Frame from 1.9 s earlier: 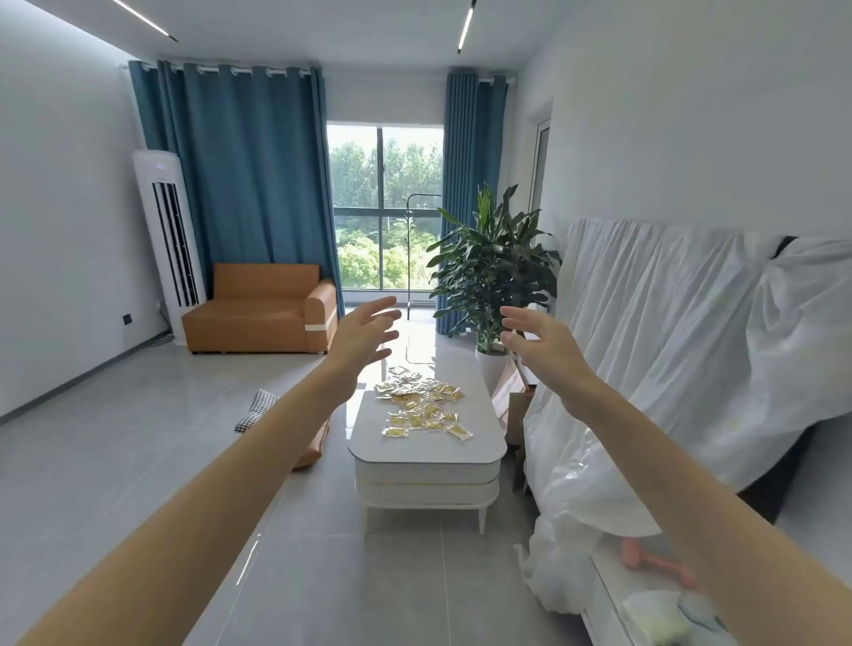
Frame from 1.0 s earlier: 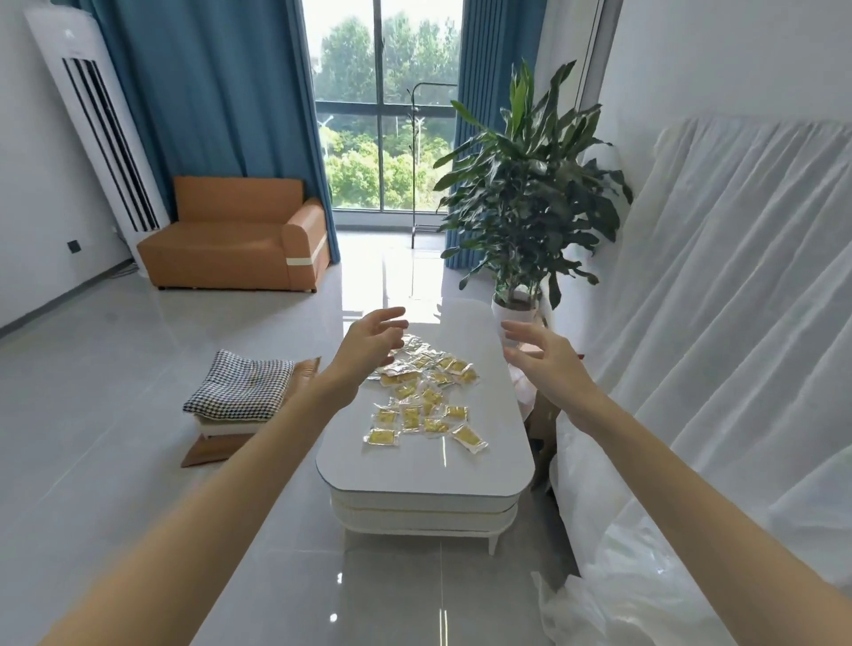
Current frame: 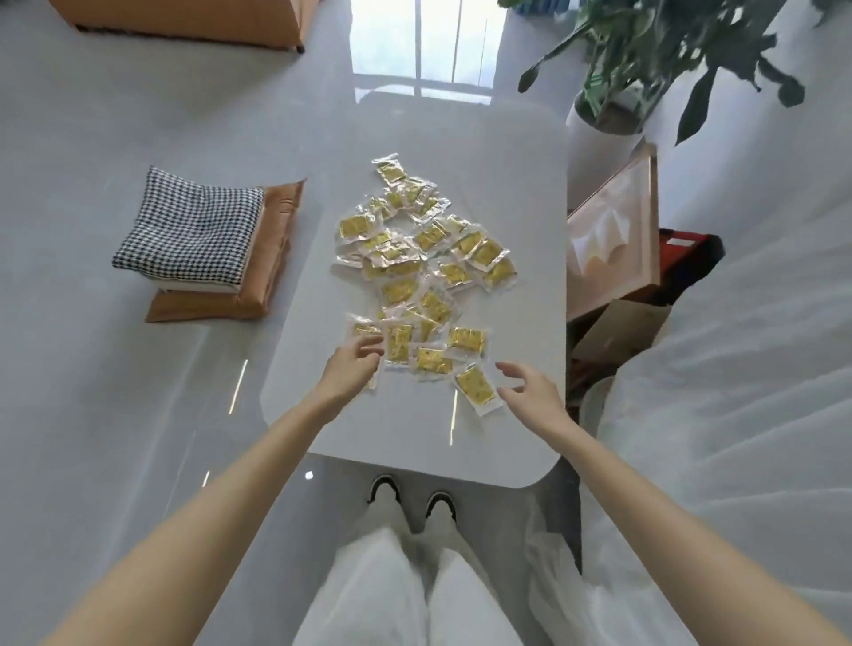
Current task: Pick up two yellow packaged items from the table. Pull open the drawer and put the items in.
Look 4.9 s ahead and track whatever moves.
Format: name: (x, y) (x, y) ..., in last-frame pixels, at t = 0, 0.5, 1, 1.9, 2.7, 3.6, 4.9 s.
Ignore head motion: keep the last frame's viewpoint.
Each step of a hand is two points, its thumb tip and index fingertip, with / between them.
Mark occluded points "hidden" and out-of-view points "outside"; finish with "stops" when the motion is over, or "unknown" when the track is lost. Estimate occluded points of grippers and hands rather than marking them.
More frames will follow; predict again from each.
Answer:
yellow packet in clear wrapper: (431, 360) (431, 360) (434, 362) (423, 370) (364, 323) (21, 341) (217, 170)
yellow packet in clear wrapper: (475, 386) (475, 386) (471, 385) (465, 360) (431, 303) (119, 313) (220, 176)
yellow packet in clear wrapper: (466, 340) (466, 340) (466, 340) (465, 340) (426, 291) (98, 329) (199, 180)
left hand: (374, 357)/(384, 338) (409, 339)/(414, 330) (430, 355)/(429, 334) (420, 364)/(414, 361) (365, 309)/(358, 311) outside (171, 133)/(189, 144)
right hand: (496, 383)/(496, 362) (476, 376)/(482, 363) (465, 391)/(487, 369) (466, 355)/(465, 345) (433, 300)/(443, 295) (104, 319)/(110, 314) (206, 169)/(220, 169)

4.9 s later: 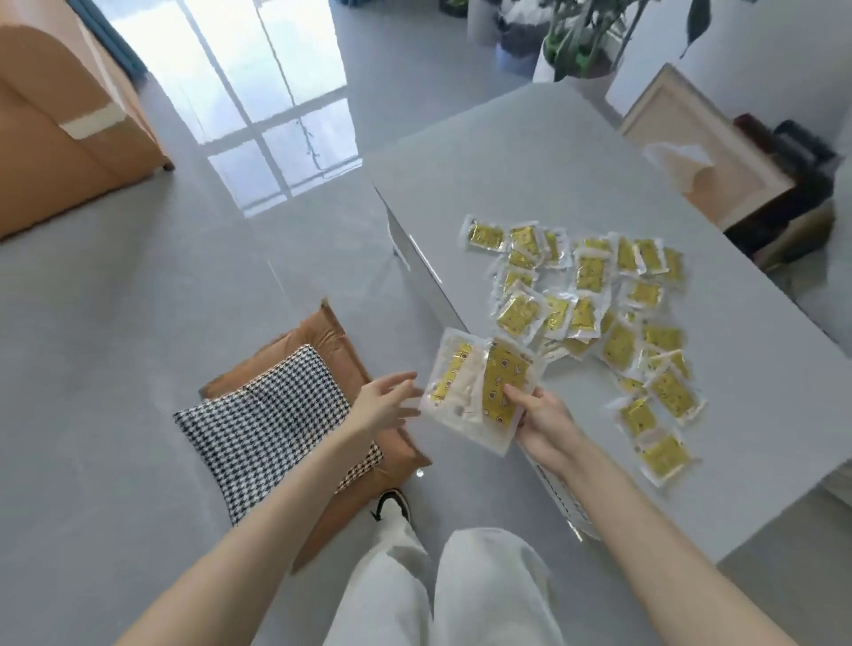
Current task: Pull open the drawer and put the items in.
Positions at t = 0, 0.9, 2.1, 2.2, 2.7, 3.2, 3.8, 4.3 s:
white table drawer: (446, 326) (471, 354) (431, 359) stops
yellow packet in clear wrapper: (455, 376) (506, 350) (429, 387) (431, 388) (456, 387) (464, 378) (468, 382) (464, 385)
yellow packet in clear wrapper: (505, 382) (534, 363) (457, 395) (460, 397) (479, 409) (500, 433) (502, 427) (517, 433)
yellow packet in clear wrapper: (479, 406) (512, 379) (439, 414) (440, 416) (457, 421) (471, 401) (476, 406) (482, 409)
left hand: (414, 379)/(418, 373) (447, 341)/(466, 355) (389, 387)/(394, 388) (388, 379)/(391, 376) (461, 398)/(455, 391) (467, 390)/(460, 382) (460, 395)/(464, 366) (460, 416)/(488, 403)
right hand: (500, 389)/(492, 374) (531, 369)/(529, 360) (455, 397)/(453, 391) (457, 399)/(456, 394) (479, 410)/(476, 404) (500, 435)/(500, 434) (490, 437)/(520, 422) (486, 438)/(512, 423)

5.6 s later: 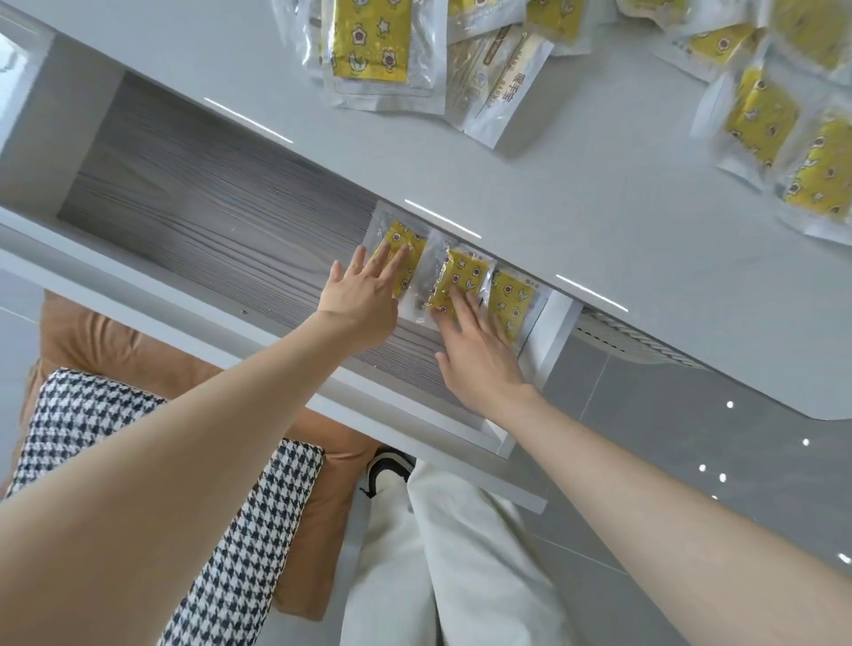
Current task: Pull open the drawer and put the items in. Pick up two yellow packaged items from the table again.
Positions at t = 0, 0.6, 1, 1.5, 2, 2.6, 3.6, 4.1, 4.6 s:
yellow packet in clear wrapper: (402, 256) (397, 272) stops
yellow packet in clear wrapper: (458, 282) (457, 305) (457, 305) (457, 305) hidden hidden hidden hidden hidden
left hand: (396, 292)/(404, 240) (387, 322)/(420, 266) unknown
right hand: (443, 344)/(433, 299) (534, 368)/(498, 308) unknown

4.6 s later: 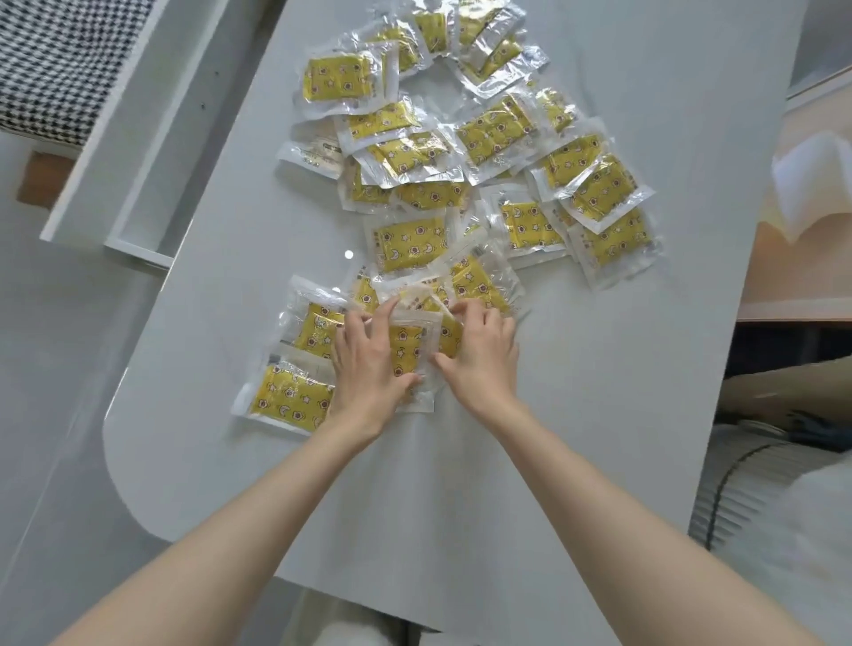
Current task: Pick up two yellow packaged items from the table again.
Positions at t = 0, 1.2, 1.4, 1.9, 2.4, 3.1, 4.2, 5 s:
yellow packet in clear wrapper: (293, 397) (301, 396) (296, 393) (284, 421) outside hidden hidden hidden
yellow packet in clear wrapper: (403, 349) (380, 368) (367, 369) (373, 385) (382, 557) hidden hidden hidden
yellow packet in clear wrapper: (450, 333) (430, 320) stops
left hand: (421, 371)/(392, 292) (298, 385)/(290, 407) (306, 383)/(291, 402) (288, 403)/(254, 411) outside/(95, 565) unknown
right hand: (434, 349)/(455, 310) (381, 383)/(388, 391) (365, 382)/(374, 395) (370, 409)/(370, 400) (390, 610)/(379, 573) unknown

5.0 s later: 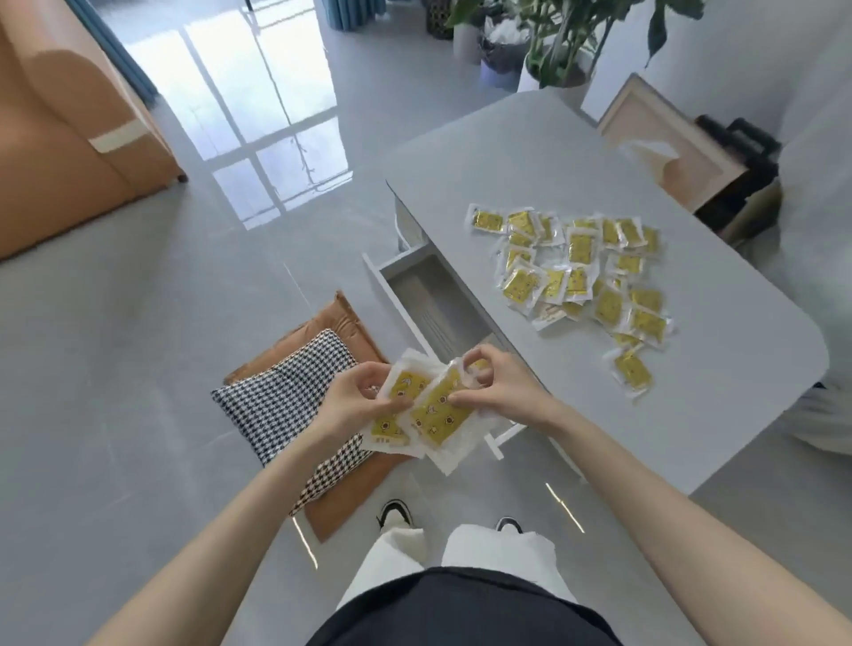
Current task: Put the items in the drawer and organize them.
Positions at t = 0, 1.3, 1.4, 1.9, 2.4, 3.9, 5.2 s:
yellow packet in clear wrapper: (399, 404) (447, 315) (446, 319) (446, 323) (447, 320) (466, 321) (463, 327)
yellow packet in clear wrapper: (441, 406) (500, 376) (494, 375) (478, 348) (475, 337) (495, 362) (492, 368)
left hand: (412, 401)/(403, 378) (449, 314)/(442, 308) (449, 317)/(442, 311) (449, 320)/(445, 313) (451, 318)/(446, 311) (461, 323)/(454, 312) (469, 339)/(471, 342)
right hand: (447, 400)/(460, 373) (495, 381)/(506, 392) (490, 381)/(500, 389) (475, 358)/(476, 357) (475, 358)/(480, 357) (485, 373)/(487, 381) (483, 368)/(481, 364)

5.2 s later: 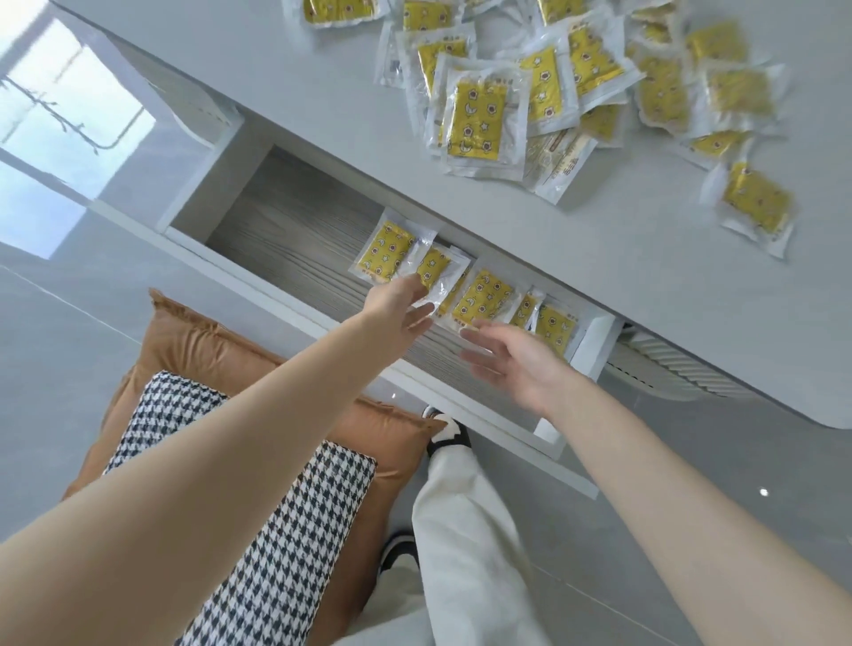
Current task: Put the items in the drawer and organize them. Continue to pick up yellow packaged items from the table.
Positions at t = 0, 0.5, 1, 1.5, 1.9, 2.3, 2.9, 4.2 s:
yellow packet in clear wrapper: (740, 92) (740, 92) (740, 92) (740, 92) (740, 92) (740, 92) (740, 92) (727, 104)
left hand: (422, 286)/(426, 286) (484, 134)/(539, 78) unknown
right hand: (477, 331)/(467, 323) (807, 292)/(781, 253) unknown

